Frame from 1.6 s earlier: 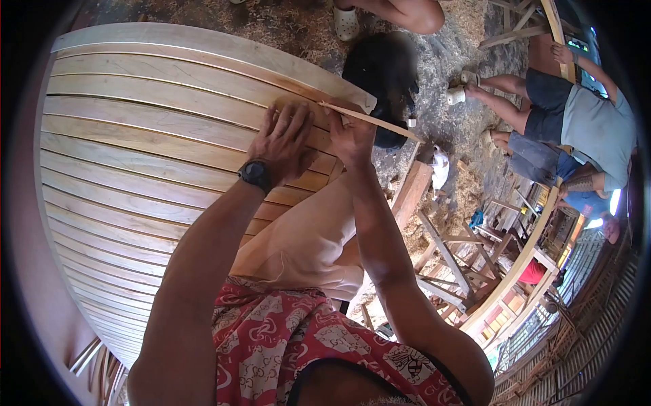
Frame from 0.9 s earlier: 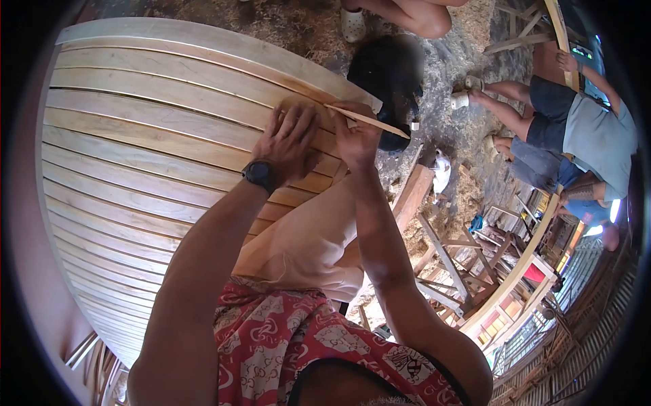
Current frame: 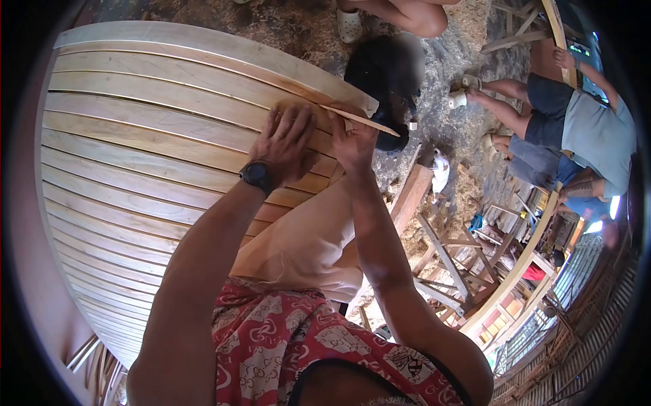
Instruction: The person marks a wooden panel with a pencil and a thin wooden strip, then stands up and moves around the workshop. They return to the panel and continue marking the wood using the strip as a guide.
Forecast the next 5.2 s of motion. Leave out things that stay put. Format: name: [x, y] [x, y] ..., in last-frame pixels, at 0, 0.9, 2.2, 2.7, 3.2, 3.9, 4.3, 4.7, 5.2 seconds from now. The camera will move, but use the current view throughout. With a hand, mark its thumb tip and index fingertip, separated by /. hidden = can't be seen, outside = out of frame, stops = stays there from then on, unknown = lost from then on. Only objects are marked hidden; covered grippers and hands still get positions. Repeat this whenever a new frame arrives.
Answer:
thin wooden strip: [361, 120] [351, 113] [346, 110] [464, 162] [424, 145] [425, 129] [424, 124] [424, 127] [419, 127]
right hand: [332, 112]/[334, 109] [330, 110]/[333, 107] [334, 112]/[337, 107] [525, 203]/[528, 176] [382, 136]/[369, 118] [357, 133]/[358, 131] [354, 125]/[355, 128] [332, 137]/[330, 121] [330, 203]/[327, 189]

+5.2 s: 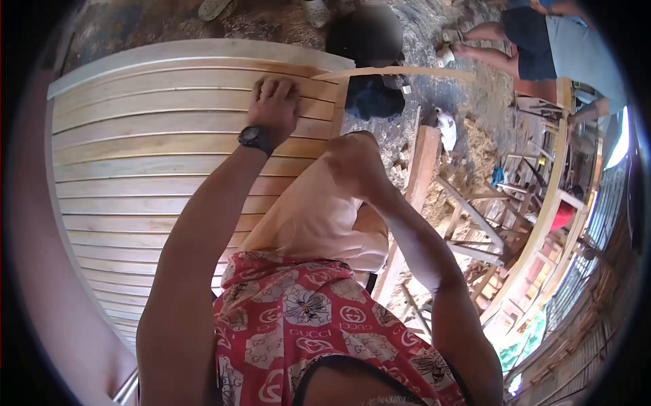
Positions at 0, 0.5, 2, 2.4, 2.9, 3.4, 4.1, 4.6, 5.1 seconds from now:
thin wooden strip: [395, 70] [391, 82] [402, 95] [391, 93] [402, 102] [415, 94] [402, 119] [385, 117] [388, 118]
left hand: [300, 105]/[296, 88] [300, 99]/[298, 85] [312, 118]/[299, 91] [313, 118]/[298, 91] [312, 117]/[299, 90] [308, 116]/[299, 91] [307, 117]/[299, 89] stops
right hand: [329, 159]/[324, 148] [329, 88]/[329, 73] [337, 78]/[336, 75] [329, 81]/[326, 76] [336, 80]/[331, 75] [337, 86]/[334, 82] [329, 99]/[324, 97] stops

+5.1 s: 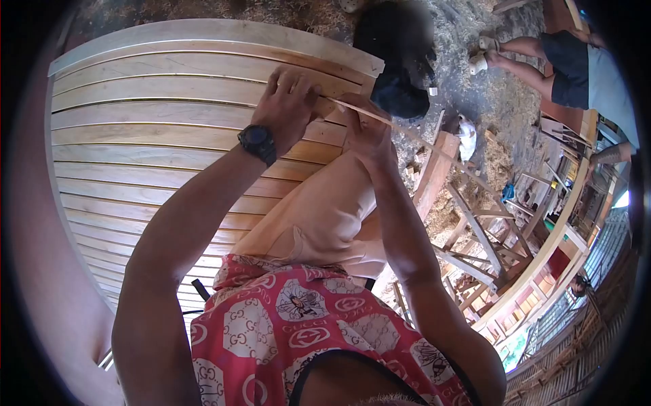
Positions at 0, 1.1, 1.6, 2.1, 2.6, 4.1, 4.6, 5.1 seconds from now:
thin wooden strip: [412, 135] [437, 123] [412, 163] [405, 158] [402, 155] [483, 125] [285, 176] [271, 165]
left hand: [317, 115]/[317, 88] [313, 119]/[315, 103] [313, 137]/[315, 104] [312, 135]/[316, 107] [310, 131]/[316, 113] [306, 153]/[304, 130] [298, 158]/[302, 126] [299, 146]/[303, 132]
right hand: [345, 104]/[343, 98] [354, 103]/[349, 98] [343, 129]/[340, 124] [338, 129]/[336, 122] [337, 131]/[333, 117] [399, 141]/[399, 131] [338, 160]/[333, 147] [323, 169]/[332, 152]

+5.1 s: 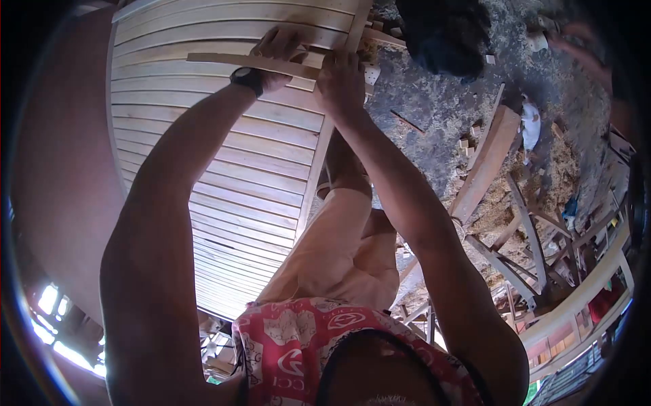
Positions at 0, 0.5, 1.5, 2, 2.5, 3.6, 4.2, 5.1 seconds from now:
thin wooden strip: [267, 63] [265, 54] [355, 15] [379, 17] [381, 13] [371, 4] [369, 1] [362, 34]
left hand: [302, 54]/[305, 40] [299, 51]/[307, 42] [304, 66]/[303, 42] [304, 67]/[306, 50] [305, 63]/[308, 49] [304, 60]/[307, 47] [307, 61]/[308, 52] [306, 75]/[306, 52]
right hand: [322, 73]/[331, 57] [321, 72]/[332, 59] [325, 52]/[332, 49] [318, 45]/[322, 38] [318, 43]/[323, 37] [351, 41]/[357, 28] [324, 41]/[325, 33] [321, 64]/[320, 58]

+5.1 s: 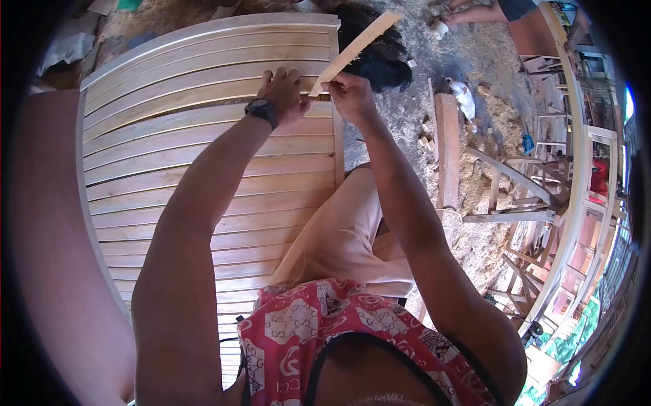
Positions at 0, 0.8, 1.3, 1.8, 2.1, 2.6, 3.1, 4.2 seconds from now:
thin wooden strip: [353, 51] [350, 56] [312, 65] [306, 150] [298, 159] [293, 157] [290, 126] [346, 49]
left hand: [306, 103]/[298, 84] [302, 115]/[297, 81] [299, 114]/[297, 81] [302, 114]/[300, 78] [304, 115]/[300, 82] [303, 112]/[299, 82] [302, 109]/[299, 80] [298, 113]/[298, 96]
right hand: [325, 83]/[323, 78] [325, 85]/[321, 79] [342, 103]/[343, 98] [336, 117]/[335, 110] [335, 121]/[335, 111] [339, 117]/[336, 110] [337, 117]/[336, 108] [318, 83]/[318, 78]

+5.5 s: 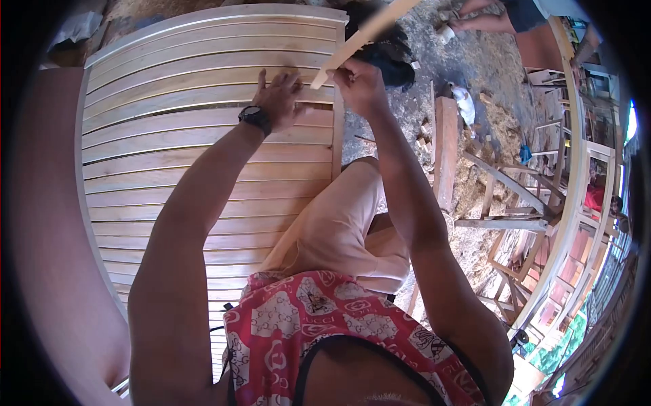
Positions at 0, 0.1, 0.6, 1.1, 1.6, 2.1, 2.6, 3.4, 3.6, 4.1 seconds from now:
thin wooden strip: [358, 39] [356, 49] [356, 85] [351, 70] [354, 67] [356, 70] [356, 71] [356, 83] [360, 96] [359, 98]
left hand: [302, 110]/[299, 88] [302, 120]/[299, 87] [302, 120]/[300, 96] [300, 119]/[301, 101] [300, 117]/[301, 102] [300, 114]/[301, 101] [302, 117]/[301, 109] [297, 141]/[300, 106] stops
right hand: [330, 74]/[329, 67] [328, 83]/[329, 77] [327, 101]/[327, 96] [329, 95]/[328, 90] [327, 94]/[326, 88] [328, 96]/[327, 90] [328, 98]/[326, 89] [327, 112]/[326, 107] [328, 118]/[327, 113] [329, 118]/[326, 113]

